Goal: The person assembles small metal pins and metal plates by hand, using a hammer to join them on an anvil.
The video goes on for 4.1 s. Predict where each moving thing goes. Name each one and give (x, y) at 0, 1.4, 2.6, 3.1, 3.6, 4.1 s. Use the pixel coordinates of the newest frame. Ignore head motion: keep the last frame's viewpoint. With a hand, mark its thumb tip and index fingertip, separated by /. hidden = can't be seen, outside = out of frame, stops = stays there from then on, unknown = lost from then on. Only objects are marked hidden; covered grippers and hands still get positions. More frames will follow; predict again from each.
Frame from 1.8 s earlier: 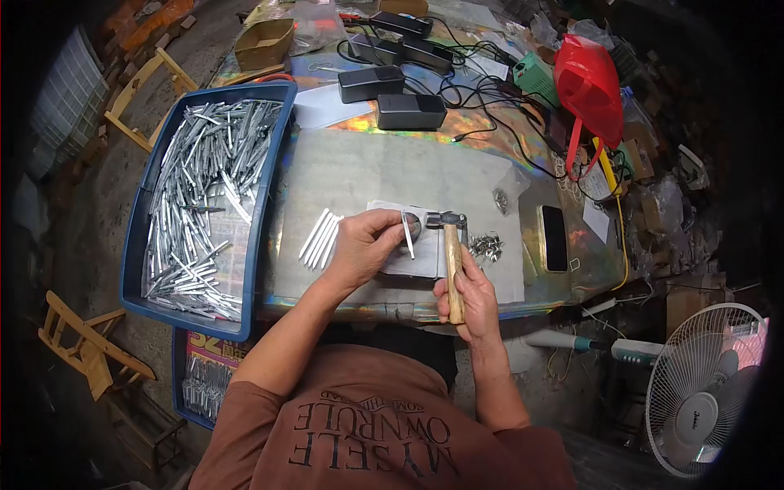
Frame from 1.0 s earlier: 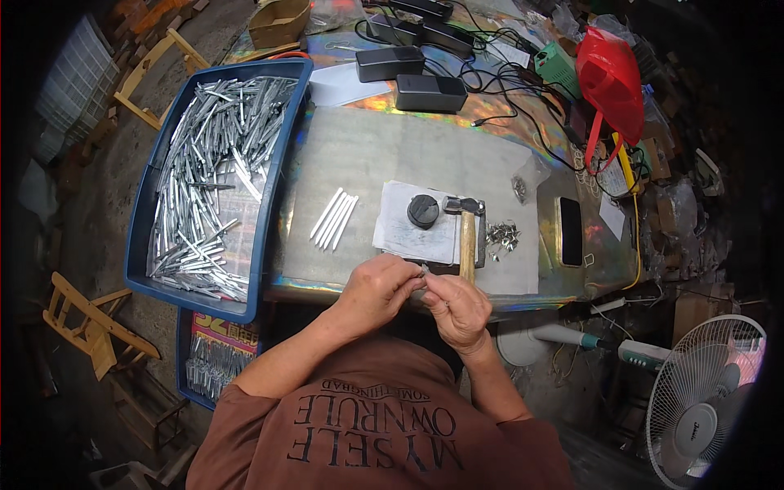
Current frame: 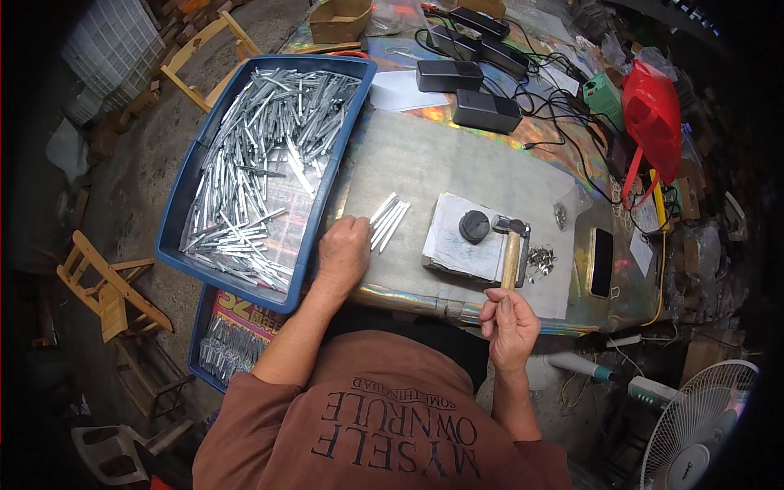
slim silver metal strip: hidden (415, 270) (430, 297) (435, 283) (452, 276) (446, 280)
left hand: (370, 230)/(365, 227) (408, 252)/(406, 251) (425, 311)/(428, 302) (435, 305)/(431, 305) (456, 295)/(459, 294) (450, 298)/(453, 296)
right hand: (505, 298)/(491, 290) (445, 314)/(438, 303) (528, 278)/(532, 278) (547, 285)/(546, 279) (536, 285)/(546, 272) (540, 283)/(547, 272)

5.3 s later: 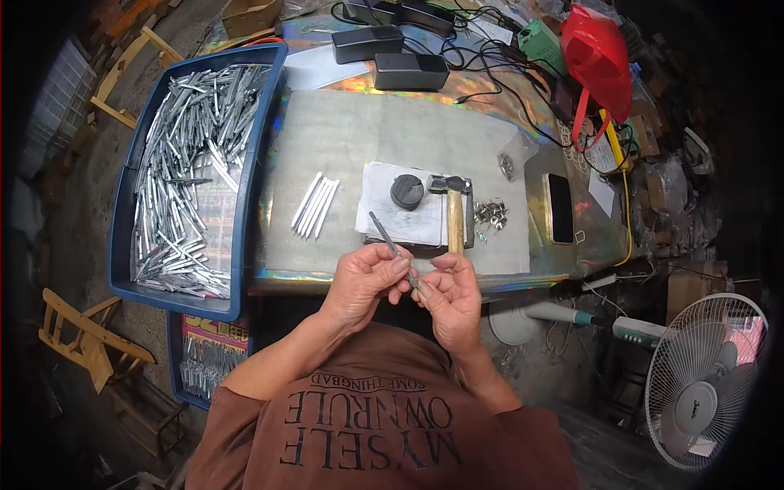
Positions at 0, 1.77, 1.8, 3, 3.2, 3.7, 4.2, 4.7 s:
slim silver metal strip: (392, 246) (377, 242) (377, 242) (383, 168) (391, 171) (412, 183) (419, 192) (425, 204)
left hand: (404, 260)/(407, 257) (394, 254)/(396, 253) (395, 254)/(396, 253) (400, 180)/(399, 176) (401, 179)/(401, 175) (415, 191)/(415, 183) stops
right hand: (425, 284)/(436, 260) (418, 273)/(414, 276) (417, 272)/(414, 276) (421, 291)/(410, 285) (425, 294)/(414, 287) (424, 179)/(429, 161) (423, 228)/(423, 199) (457, 252)/(463, 232)

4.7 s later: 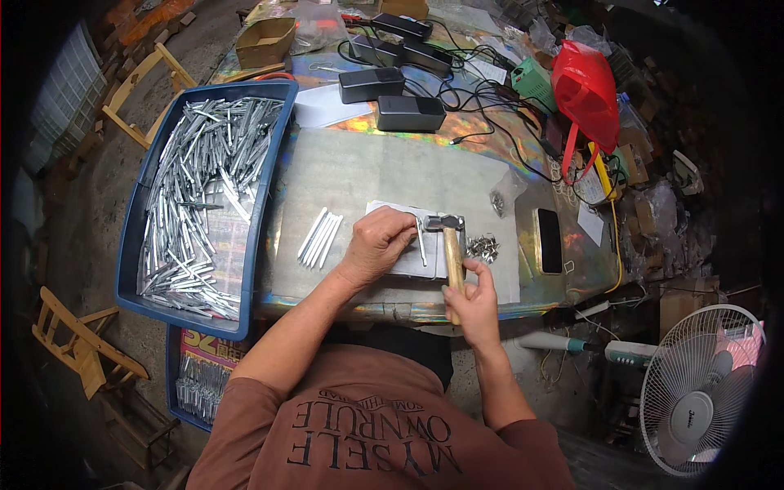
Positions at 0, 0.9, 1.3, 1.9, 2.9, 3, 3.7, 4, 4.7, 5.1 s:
wooden-handled hammer: (453, 258) (477, 239) (467, 243) (447, 257) stops
slim silver metal strip: (421, 243) (424, 246) (425, 244) (401, 231) (409, 295) (378, 261) (313, 249) hidden hidden hidden
slim silver metal strip: hidden hidden hidden (236, 205) (236, 205) (236, 205) (236, 205) (236, 208) (235, 217) (235, 223)
left hand: (415, 230)/(412, 223) (418, 233)/(415, 227) (416, 233)/(414, 228) (397, 233)/(398, 226) (386, 298)/(386, 291) (361, 282)/(360, 274) (309, 255)/(305, 249) (244, 216)/(243, 207) (242, 218)/(242, 214) (239, 194)/(241, 185)
right hand: (451, 287)/(456, 269) (493, 286)/(497, 240) (481, 284)/(486, 241) (454, 275)/(464, 247) (433, 290)/(418, 286) (443, 291)/(428, 279) (455, 293)/(438, 289) (455, 293)/(438, 289) (452, 295)/(437, 291) (447, 299)/(434, 293)

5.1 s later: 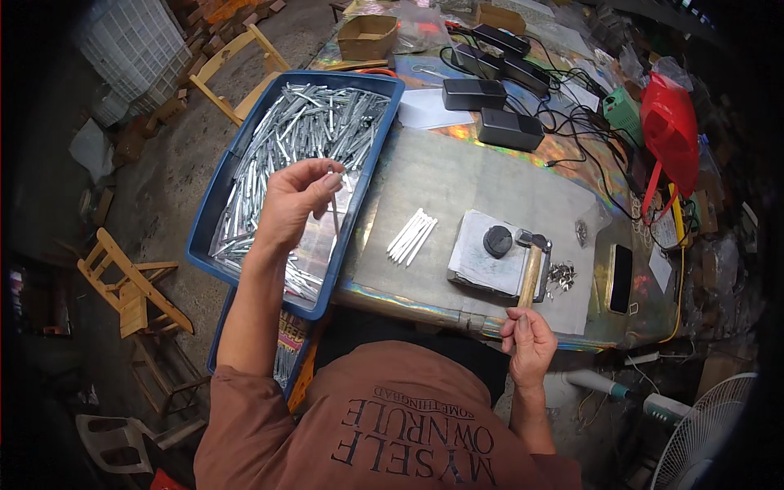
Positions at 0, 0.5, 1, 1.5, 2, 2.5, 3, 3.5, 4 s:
slim silver metal strip: (334, 206) (456, 293) (455, 281) (451, 279) (453, 287) (454, 288) (455, 289) (456, 293) (487, 308)
small metal pin: hidden hidden hidden hidden hidden hidden hidden (568, 305) (547, 322)
left hand: (340, 179)/(342, 170) (452, 263)/(450, 261) (463, 293)/(464, 296) (458, 291)/(456, 295) (458, 298)/(458, 302) unknown
right hand: (522, 316)/(510, 309) (462, 320)/(455, 317) (532, 317)/(531, 311) (552, 295)/(554, 294) (560, 297)/(563, 298) (563, 303)/(565, 301) (552, 304)/(556, 304) (569, 305)/(567, 304) (556, 317)/(550, 317)

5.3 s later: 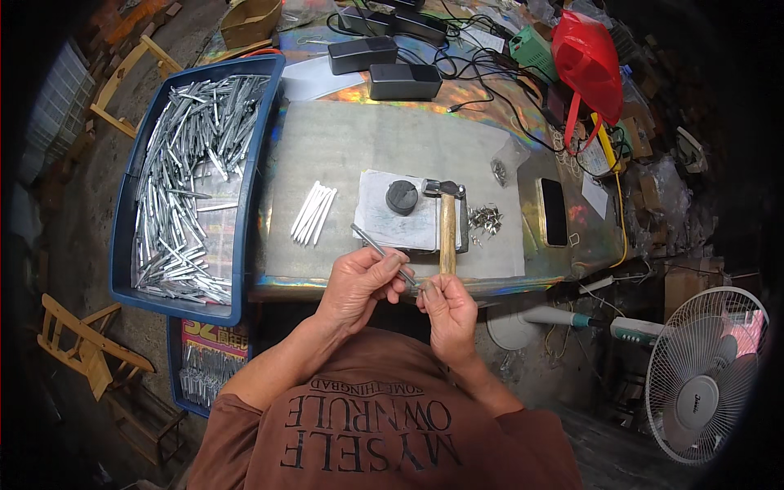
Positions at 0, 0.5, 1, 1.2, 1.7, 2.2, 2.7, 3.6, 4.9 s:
slim silver metal strip: (385, 255) (383, 256) (376, 276) (378, 273) (384, 267) (372, 252) (373, 251) (379, 181) (416, 198)
left hand: (397, 259)/(403, 262) (392, 257)/(400, 259) (399, 276)/(403, 269) (400, 273)/(404, 267) (400, 272)/(405, 270) (389, 258)/(395, 259) (389, 256)/(396, 257) (393, 186)/(395, 187) (413, 200)/(409, 194)
right hand: (428, 285)/(424, 291) (427, 280)/(420, 286) (427, 279)/(419, 286) (426, 279)/(418, 285) (424, 281)/(417, 287) (418, 275)/(411, 278) (416, 274)/(411, 281) (429, 297)/(416, 293) (424, 193)/(426, 185)

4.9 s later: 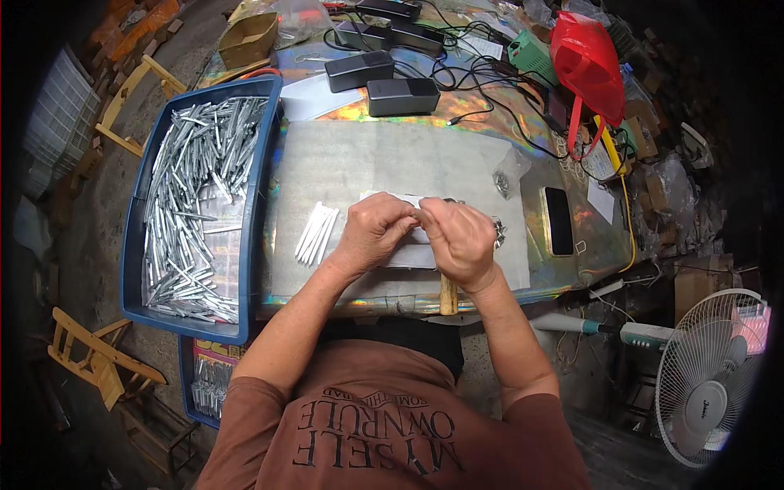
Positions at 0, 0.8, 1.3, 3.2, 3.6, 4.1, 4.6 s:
wooden-handled hammer: (448, 287) (461, 251) (482, 234) (450, 246) stops
slim silver metal strip: (416, 218) (423, 237) hidden (410, 294) (419, 296) (303, 234) hidden
right hand: (423, 214)/(425, 207) (456, 281)/(464, 260) (496, 283)/(507, 234) (411, 315)/(414, 297) (426, 293)/(418, 287) (431, 287)/(418, 280) (441, 289)/(427, 284)

